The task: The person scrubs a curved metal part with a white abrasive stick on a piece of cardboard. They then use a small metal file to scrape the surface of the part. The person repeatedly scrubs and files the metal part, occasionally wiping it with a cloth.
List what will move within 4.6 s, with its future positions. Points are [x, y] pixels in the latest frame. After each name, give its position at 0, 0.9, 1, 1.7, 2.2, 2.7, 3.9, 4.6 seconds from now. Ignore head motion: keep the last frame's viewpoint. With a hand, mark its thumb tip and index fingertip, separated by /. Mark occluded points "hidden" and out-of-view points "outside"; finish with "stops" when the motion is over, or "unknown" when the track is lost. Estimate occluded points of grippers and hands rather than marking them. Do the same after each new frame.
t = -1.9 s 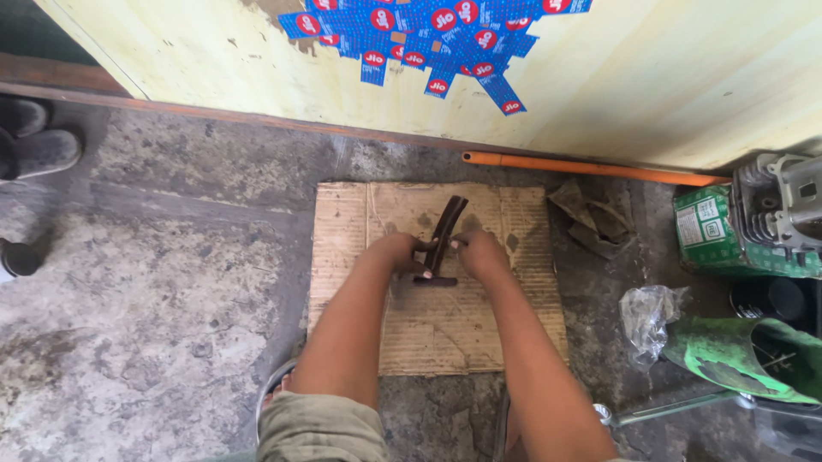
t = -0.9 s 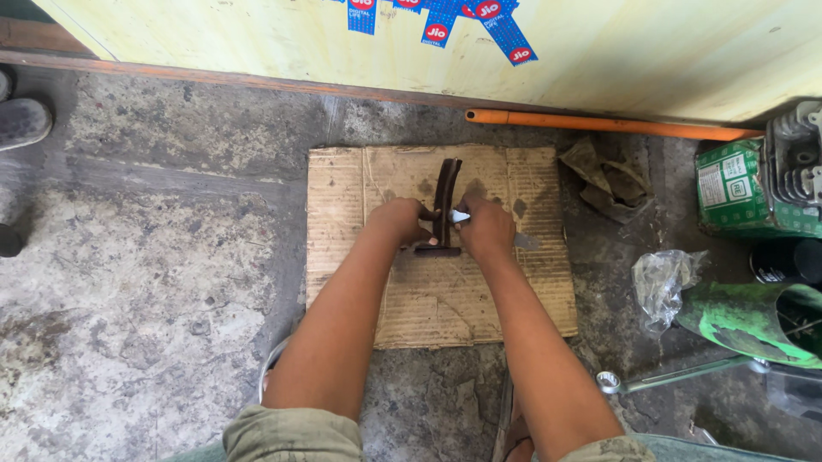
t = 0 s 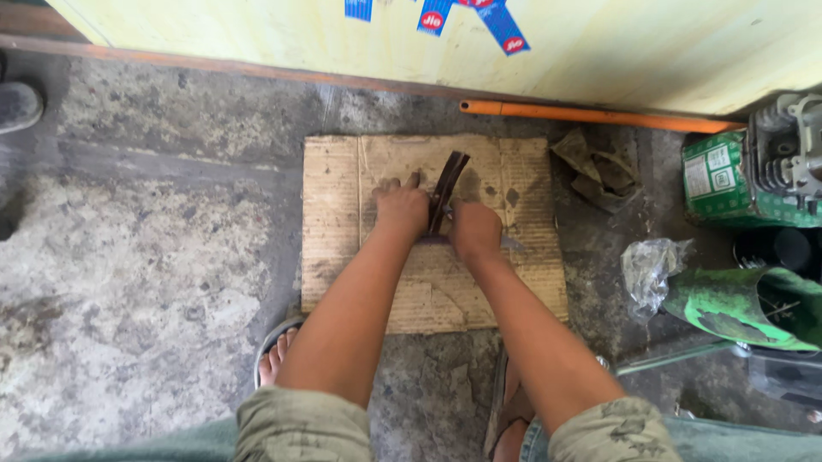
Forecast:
flat silvery-white scraper blade: [484, 230] [474, 236] [481, 229] [471, 231] [463, 232] [478, 235] hidden hidden
right hand: [457, 222]/[455, 213] [452, 235]/[450, 226] [453, 228]/[453, 219] [446, 220]/[455, 220] [440, 226]/[447, 219] [450, 221]/[451, 216] stops

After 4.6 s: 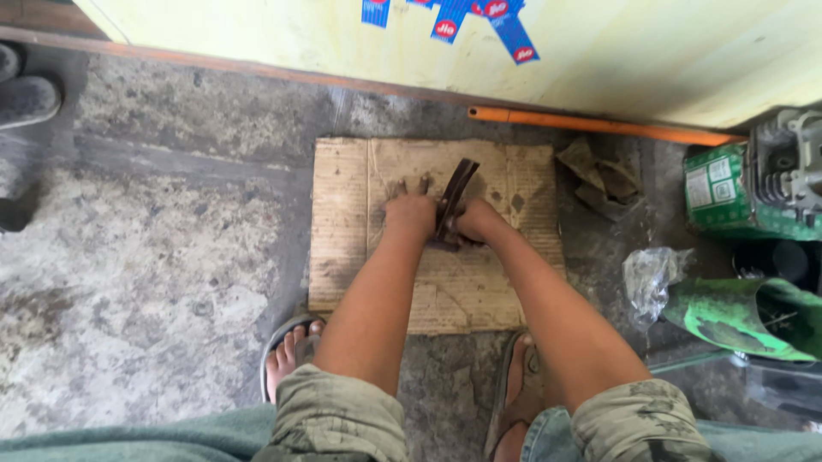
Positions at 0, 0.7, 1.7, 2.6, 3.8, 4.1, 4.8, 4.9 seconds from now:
curved dark metal part (brake shoe): [452, 199] [450, 196] [453, 172] [452, 188] [444, 202] [438, 200] [435, 204] [434, 209]
flat silvery-white scraper blade: hidden hidden [489, 191] hidden hidden hidden [473, 246] [471, 251]
left hand: [443, 205]/[433, 196] [442, 206]/[433, 198] [451, 198]/[447, 185] [433, 199]/[427, 199] [416, 237]/[428, 221] [418, 232]/[428, 222] [424, 252]/[427, 221] [419, 250]/[429, 222]
right hand: [452, 220]/[468, 219] [480, 191]/[475, 193] [466, 192]/[471, 180] [448, 205]/[449, 204] [446, 243]/[441, 233] [445, 242]/[445, 235] [468, 248]/[473, 238] [469, 246]/[470, 237]

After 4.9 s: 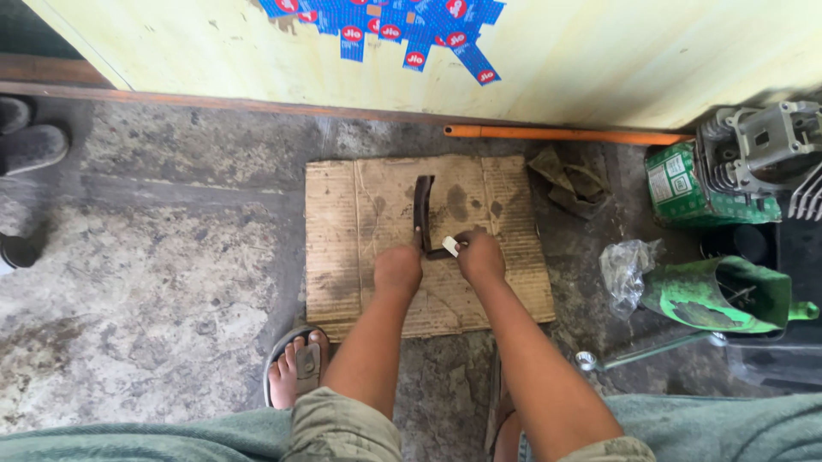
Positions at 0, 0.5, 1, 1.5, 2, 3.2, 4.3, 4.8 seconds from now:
left hand: [410, 254]/[418, 227] [415, 250]/[419, 231] [416, 250]/[421, 233] [415, 254]/[420, 237] [417, 250]/[416, 244] [416, 256]/[421, 235] [416, 255]/[420, 247] [416, 253]/[420, 247]
right hand: [456, 246]/[457, 238] [442, 253]/[450, 245] [438, 250]/[439, 245] [441, 252]/[438, 246] [441, 254]/[440, 249] [441, 253]/[441, 243] [443, 254]/[444, 253] [433, 248]/[441, 250]

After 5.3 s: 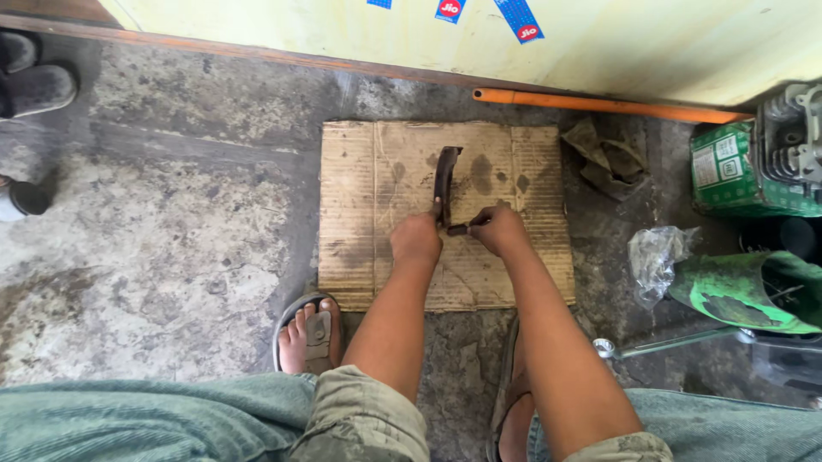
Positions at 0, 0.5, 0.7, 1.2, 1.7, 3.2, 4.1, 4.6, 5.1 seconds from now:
flat silvery-white scraper blade: [484, 227] hidden hidden hidden hidden hidden [459, 229] [469, 230] [457, 225]
left hand: [429, 232]/[435, 216] [428, 232]/[440, 200] [428, 233]/[441, 201] [429, 232]/[442, 204] [428, 223]/[428, 226] [427, 222]/[430, 223] [429, 230]/[428, 226] [427, 226]/[432, 214] [427, 226]/[429, 218]
right hand: [469, 229]/[475, 224] [457, 234]/[462, 226] [458, 235]/[462, 226] [458, 231]/[462, 225] [455, 234]/[453, 230] [453, 226]/[455, 222] [450, 228]/[455, 221] [460, 221]/[465, 223] [458, 227]/[458, 221]

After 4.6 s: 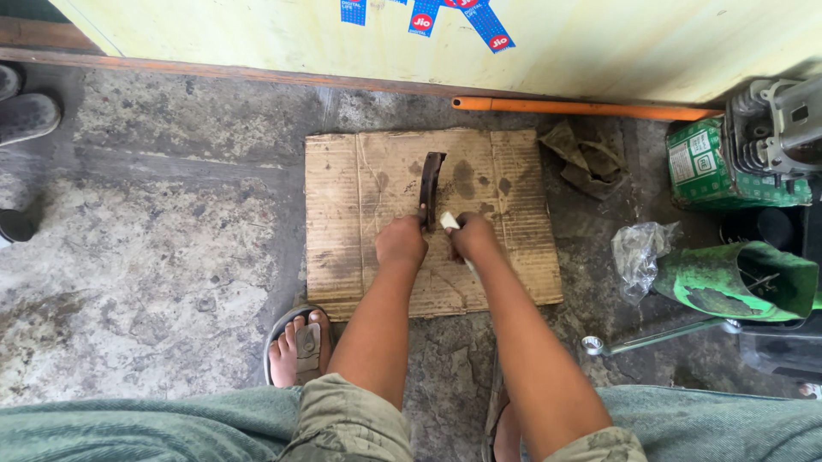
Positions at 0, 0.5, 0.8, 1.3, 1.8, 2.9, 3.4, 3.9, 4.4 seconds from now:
flat silvery-white scraper blade: [457, 237] [444, 233] [442, 232] [437, 230] [448, 231] [444, 226] [442, 219] [451, 219] [466, 243]
right hand: [448, 229]/[453, 230] [445, 235]/[445, 229] [439, 232]/[442, 231] [443, 229]/[444, 214] [442, 231]/[449, 228] [451, 230]/[446, 223] [440, 223]/[440, 219] [455, 226]/[455, 220] [445, 232]/[442, 222]

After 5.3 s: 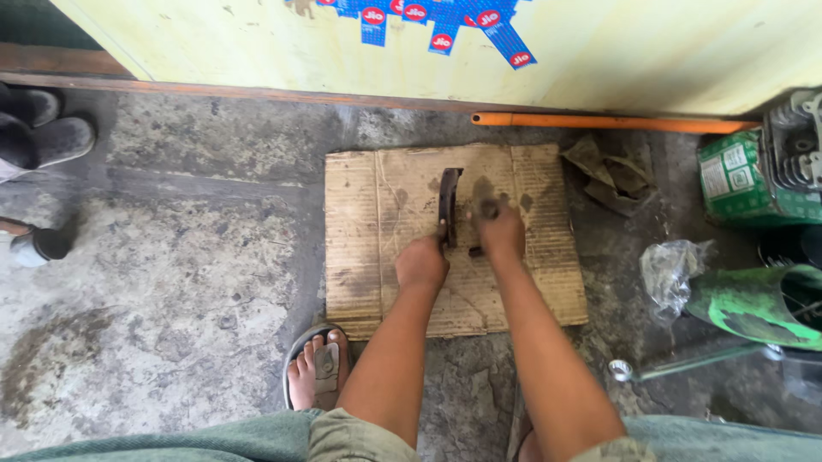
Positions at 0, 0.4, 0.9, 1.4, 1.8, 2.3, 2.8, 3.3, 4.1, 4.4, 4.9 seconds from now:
curved dark metal part (brake shoe): [447, 207] [446, 210] [463, 223] [490, 185] [483, 186] [492, 168] [487, 182] [472, 190] [495, 163] [462, 187] [458, 123]
flat silvery-white scraper blade: [489, 212] [455, 171] [485, 176] [518, 183] hidden hidden hidden hidden [528, 160] [529, 112] outside
left hand: [437, 253]/[446, 235] [436, 246]/[446, 218] [418, 241]/[382, 211] [417, 243]/[387, 215] [417, 241]/[387, 215] [418, 241]/[388, 214] [419, 240]/[389, 213] [419, 240]/[389, 213] [418, 247]/[387, 220] [424, 178]/[441, 181] [457, 89]/[478, 123]
right hand: [469, 209]/[486, 200] [441, 178]/[457, 168] [481, 185]/[493, 197] [507, 185]/[512, 174] [506, 203]/[513, 176] [509, 196]/[518, 174] [496, 210]/[502, 185] [491, 216]/[498, 181] [525, 165]/[521, 143] [484, 165]/[478, 156] outside

